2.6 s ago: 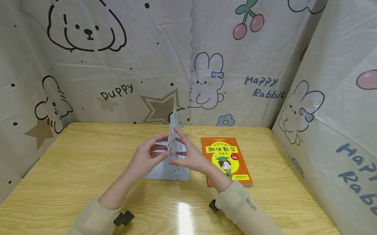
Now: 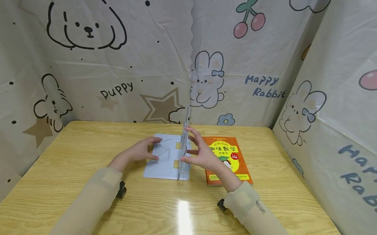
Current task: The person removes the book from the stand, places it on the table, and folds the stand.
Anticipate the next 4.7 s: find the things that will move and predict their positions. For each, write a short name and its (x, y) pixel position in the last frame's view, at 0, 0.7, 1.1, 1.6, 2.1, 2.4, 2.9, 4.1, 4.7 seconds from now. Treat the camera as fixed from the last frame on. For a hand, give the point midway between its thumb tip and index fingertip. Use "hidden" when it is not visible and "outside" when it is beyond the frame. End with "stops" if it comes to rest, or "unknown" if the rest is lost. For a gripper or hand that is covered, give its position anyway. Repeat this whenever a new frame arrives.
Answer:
pale blue unicorn folding book stand: (177, 149) (177, 149) (177, 150) (177, 149) (176, 149) (176, 149) (176, 149) (172, 146) (167, 147)
left hand: (161, 148) (163, 150) (164, 152) (163, 153) (162, 149) (161, 136) (168, 120) (173, 117) (159, 120)
right hand: (184, 141) (184, 142) (184, 141) (182, 141) (181, 141) (182, 140) (181, 144) (179, 148) (185, 145)

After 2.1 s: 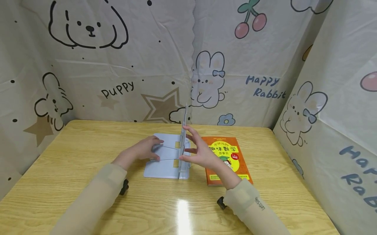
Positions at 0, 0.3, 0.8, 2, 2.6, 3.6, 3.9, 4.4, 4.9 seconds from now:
pale blue unicorn folding book stand: (177, 149) (177, 149) (177, 149) (173, 146) (167, 146) (161, 149) (159, 151) (158, 153) (158, 154)
left hand: (163, 149) (162, 135) (169, 120) (174, 117) (160, 119) (144, 129) (140, 133) (138, 139) (137, 144)
right hand: (181, 141) (182, 140) (181, 143) (180, 148) (185, 145) (185, 147) stops

